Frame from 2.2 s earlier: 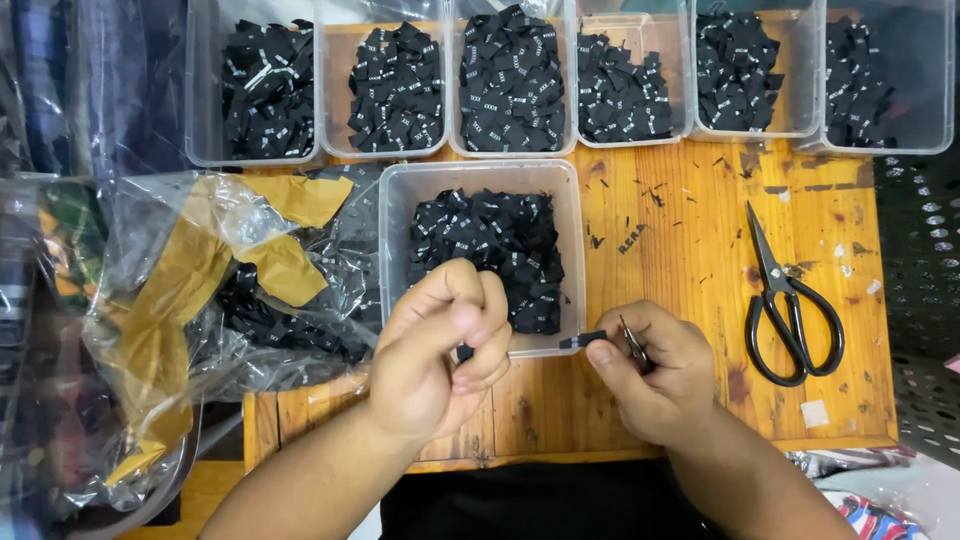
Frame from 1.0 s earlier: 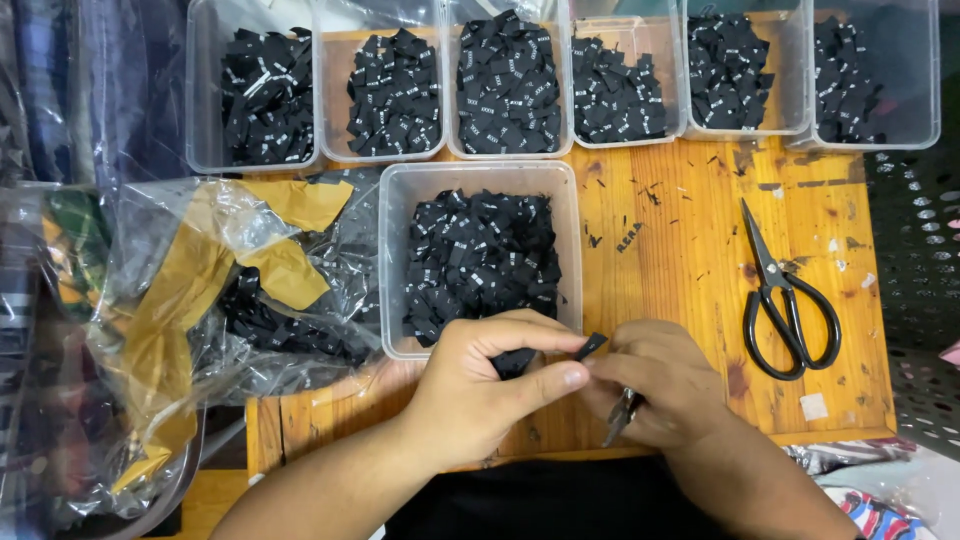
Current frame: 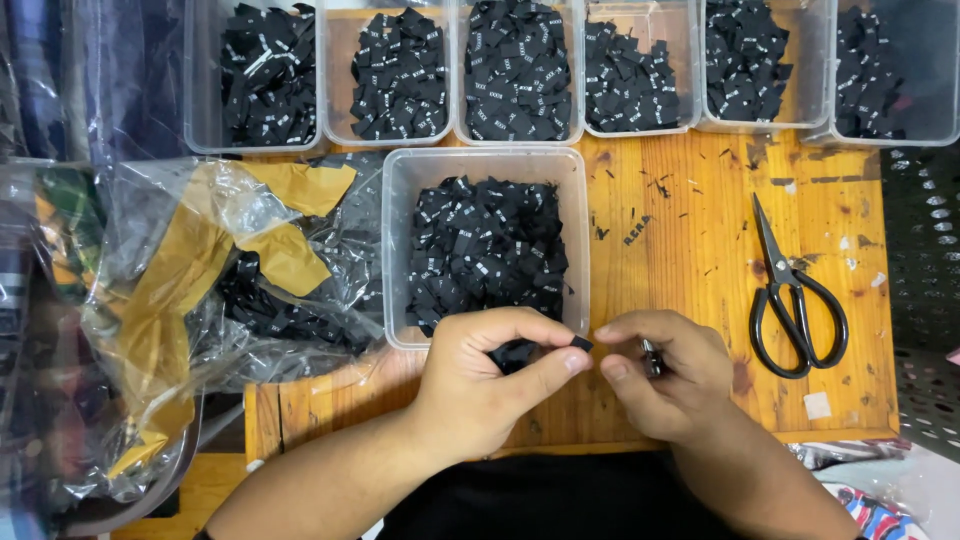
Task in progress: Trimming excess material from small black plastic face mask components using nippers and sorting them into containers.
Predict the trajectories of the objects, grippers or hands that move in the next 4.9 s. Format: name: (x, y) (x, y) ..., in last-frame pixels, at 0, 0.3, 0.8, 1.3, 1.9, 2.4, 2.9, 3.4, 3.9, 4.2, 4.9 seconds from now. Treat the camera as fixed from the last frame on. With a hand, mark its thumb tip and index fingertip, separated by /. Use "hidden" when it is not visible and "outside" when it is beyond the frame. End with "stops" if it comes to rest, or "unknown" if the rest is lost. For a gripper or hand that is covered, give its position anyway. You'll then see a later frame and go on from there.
small metal thread nippers: (653, 359) (647, 370) (648, 361) (650, 356) (664, 343) (662, 342) (591, 334) (591, 344) stops
small black tab piece: (581, 343) (582, 343) (584, 341) (592, 354) (597, 353) (587, 348) (547, 325) stops
handful of black tab pieces: (513, 354) (517, 358) (518, 358) (528, 373) (529, 371) (518, 367) (482, 347) (488, 348) stops
left hand: (584, 358)/(577, 347) (585, 357)/(580, 349) (582, 351)/(583, 346) (594, 363)/(594, 358) (595, 358)/(593, 354) (585, 351)/(587, 347) (540, 326)/(542, 323) (545, 329)/(547, 325) stops
right hand: (608, 358)/(605, 333) (601, 368)/(600, 335) (599, 358)/(599, 327) (601, 357)/(603, 340) (622, 342)/(612, 331) (629, 345)/(615, 329) (602, 346)/(565, 332) (590, 360)/(558, 338) stops

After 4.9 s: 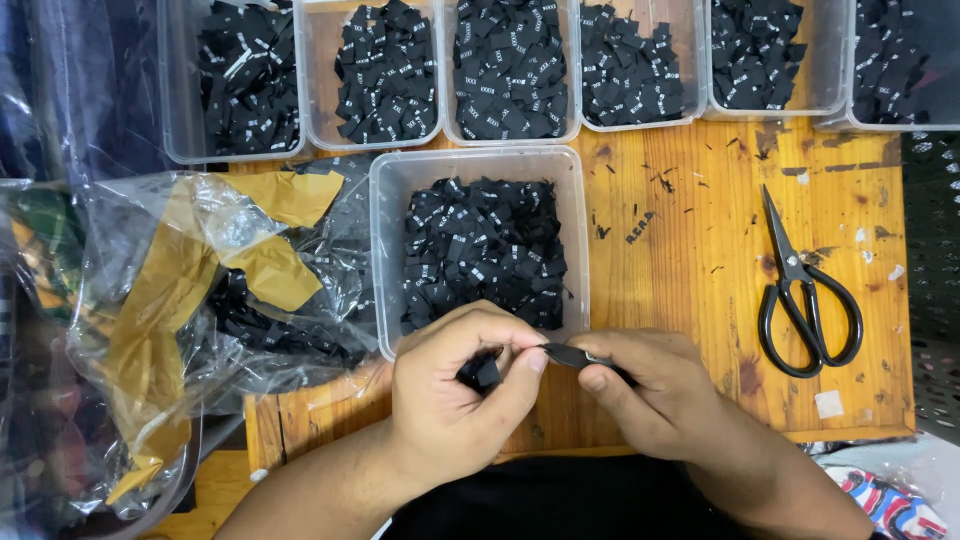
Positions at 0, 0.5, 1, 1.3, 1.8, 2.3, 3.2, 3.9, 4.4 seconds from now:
small metal thread nippers: (590, 360) (590, 354) (591, 358) (592, 358) (593, 357) (591, 359) (601, 345) (588, 335) (589, 344)
right hand: (587, 377)/(553, 352) (589, 370)/(557, 345) (584, 376)/(552, 346) (583, 374)/(555, 347) (588, 373)/(558, 345) (584, 377)/(558, 348) (593, 359)/(567, 336) (592, 350)/(565, 329) (592, 361)/(562, 341)

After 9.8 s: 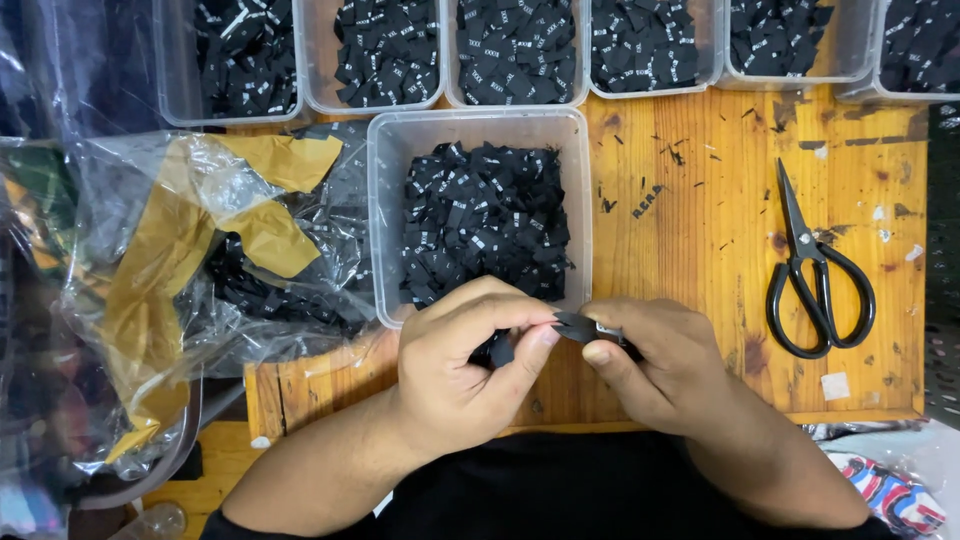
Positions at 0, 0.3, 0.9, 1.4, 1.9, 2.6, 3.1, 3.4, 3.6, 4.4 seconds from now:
small metal thread nippers: (600, 330) (599, 330) (600, 329) (598, 329) (610, 326) (621, 337) (661, 308) (637, 329) (645, 317) (643, 316)
small black tab piece: (555, 322) (553, 320) (553, 318) (554, 317) (554, 318) (573, 335) (595, 317) (579, 327) stops
left hand: (552, 325)/(560, 317) (551, 321)/(559, 310) (548, 322)/(551, 311) (552, 323)/(555, 312) (548, 324)/(553, 317) (569, 336)/(580, 319) (538, 327)/(572, 312) (567, 340)/(571, 320) (554, 334)/(565, 323) (565, 336)/(554, 340)
right hand: (593, 351)/(571, 324) (591, 351)/(570, 320) (594, 348)/(574, 324) (593, 348)/(575, 324) (604, 340)/(583, 328) (578, 352)/(578, 337) (619, 311)/(617, 316) (594, 329)/(592, 332) (601, 322)/(603, 323) (608, 329)/(600, 326)

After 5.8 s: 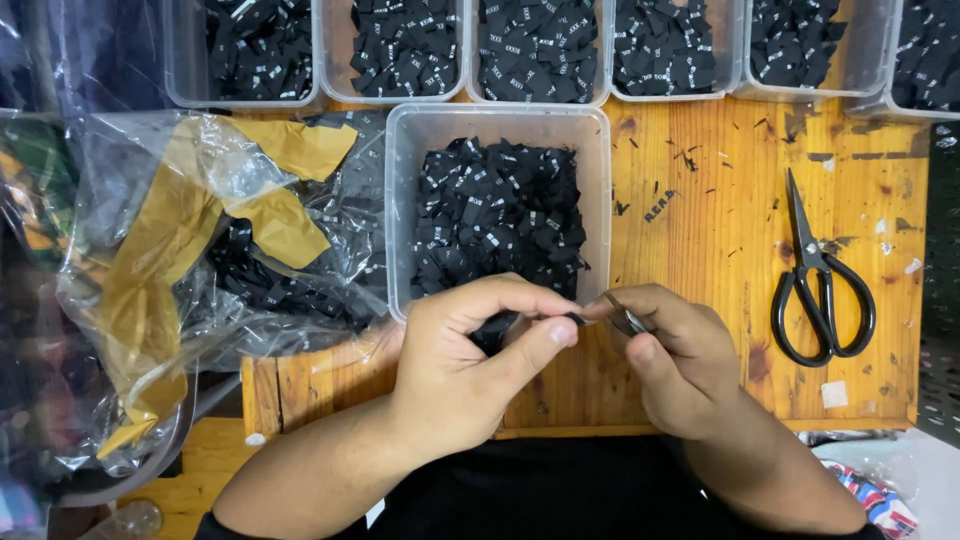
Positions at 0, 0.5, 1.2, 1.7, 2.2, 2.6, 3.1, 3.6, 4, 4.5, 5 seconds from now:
small metal thread nippers: (630, 320) (620, 330) (615, 332) (612, 330) (612, 331) (611, 329) (611, 329) (618, 325) stops
handful of black tab pieces: (492, 332) (494, 333) (499, 335) (500, 335) (502, 335) (501, 336) (500, 339) (493, 340) (501, 345) stops
right hand: (639, 341)/(597, 305) (610, 350)/(581, 319) (604, 353)/(576, 320) (602, 349)/(575, 322) (602, 350)/(575, 323) (601, 352)/(573, 324) (602, 350)/(574, 325) (612, 341)/(582, 314) (604, 352)/(579, 328) (602, 354)/(577, 329) (611, 348)/(581, 320)

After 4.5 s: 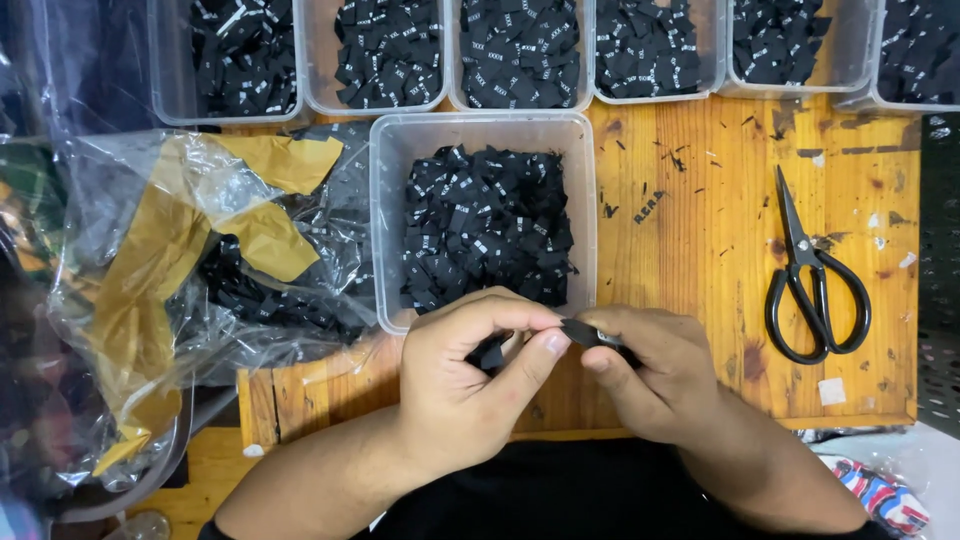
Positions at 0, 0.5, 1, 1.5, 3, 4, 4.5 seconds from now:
small metal thread nippers: (600, 337) (605, 332) (626, 319) (636, 314) (623, 318) (613, 312) (589, 337)
small black tab piece: (562, 327) (564, 325) (553, 321) (213, 147) hidden hidden hidden
handful of black tab pieces: (489, 353) (483, 351) (484, 352) (122, 234) (441, 304) (467, 315) (472, 342)
small black tab piece: hidden hidden hidden hidden hidden (518, 293) (532, 319)
left hand: (561, 332)/(563, 327) (559, 329)/(561, 322) (534, 321)/(562, 308) (183, 150)/(175, 137) (481, 301)/(533, 252) (514, 305)/(536, 304) (529, 320)/(544, 330)
right hand: (587, 359)/(564, 334) (595, 353)/(568, 325) (628, 338)/(588, 314) (643, 336)/(606, 315) (620, 338)/(592, 309) (610, 331)/(584, 297) (588, 357)/(567, 335)

